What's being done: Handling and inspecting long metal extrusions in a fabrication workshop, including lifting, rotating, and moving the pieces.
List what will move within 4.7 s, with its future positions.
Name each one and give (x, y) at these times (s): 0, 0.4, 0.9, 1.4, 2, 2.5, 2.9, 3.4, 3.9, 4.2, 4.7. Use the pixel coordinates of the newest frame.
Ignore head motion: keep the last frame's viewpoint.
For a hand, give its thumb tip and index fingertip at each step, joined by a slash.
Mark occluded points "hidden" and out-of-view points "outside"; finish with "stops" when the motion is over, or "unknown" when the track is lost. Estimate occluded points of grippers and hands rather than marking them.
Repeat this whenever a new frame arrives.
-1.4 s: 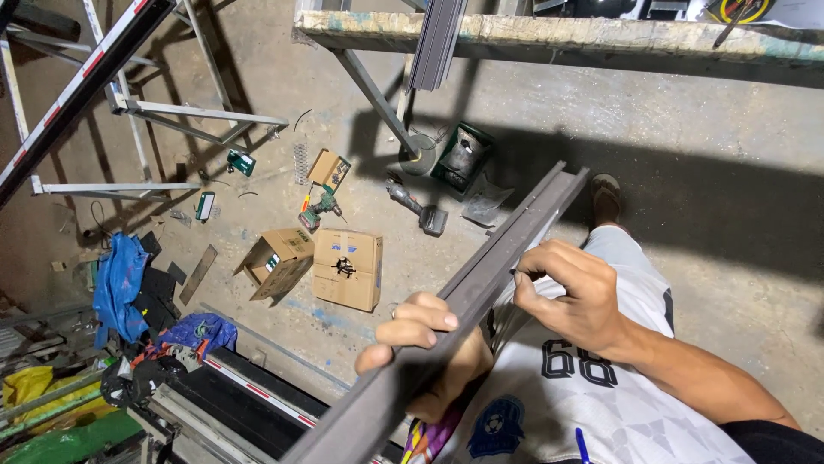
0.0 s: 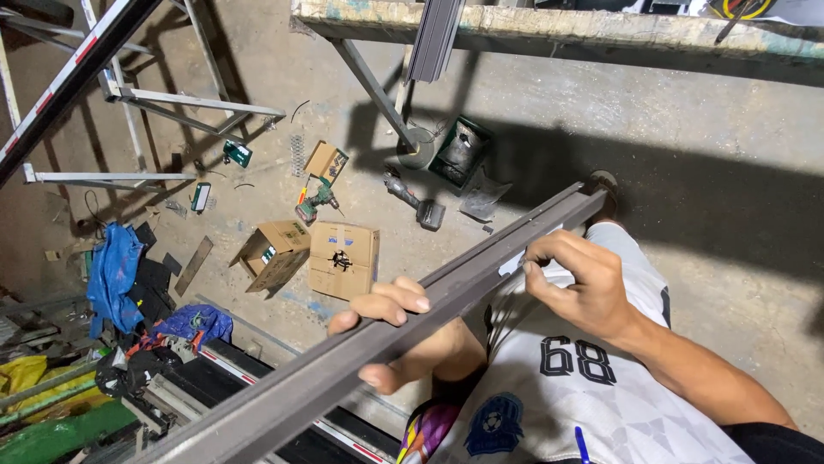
long grey metal extrusion: (380, 338) (370, 336) (364, 328) (363, 316) (409, 355) (381, 341) (405, 347) (427, 361) (413, 353) (410, 353) (458, 364)
left hand: (365, 376)/(353, 318) (360, 368)/(348, 314) (353, 353)/(344, 302) (362, 327)/(361, 282) (421, 384)/(398, 328) (379, 355)/(371, 303) (415, 372)/(397, 317) (454, 388)/(425, 331) (428, 374)/(415, 318) (425, 373)/(409, 319) (477, 393)/(448, 350)
right hand: (526, 263)/(529, 266) (570, 300)/(559, 318) (551, 288)/(536, 299) (521, 279)/(520, 270) (520, 256)/(522, 261) (527, 270)/(526, 274) (525, 266)/(529, 265) (533, 269)/(537, 271) (545, 268)/(551, 280) (544, 276)/(542, 277) (531, 273)/(537, 271)

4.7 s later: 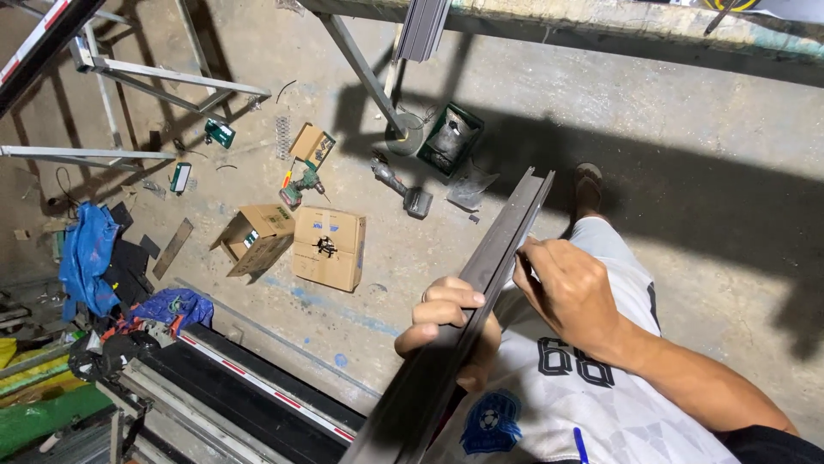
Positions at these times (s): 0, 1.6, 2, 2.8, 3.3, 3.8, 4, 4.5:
long grey metal extrusion: (444, 345) (471, 334) (426, 337) (452, 335) (436, 337) (400, 331) (351, 305) (355, 208)
left hand: (462, 374)/(434, 331) (473, 359)/(446, 373) (417, 390)/(400, 342) (453, 384)/(417, 364) (429, 426)/(407, 376) (392, 378)/(372, 339) (352, 330)/(341, 287) (375, 216)/(384, 182)
right hand: (518, 258)/(524, 256) (515, 253)/(517, 256) (527, 262)/(521, 266) (507, 260)/(510, 252) (520, 263)/(519, 271) (567, 271)/(570, 297) (543, 277)/(543, 292) (539, 240)/(532, 242)

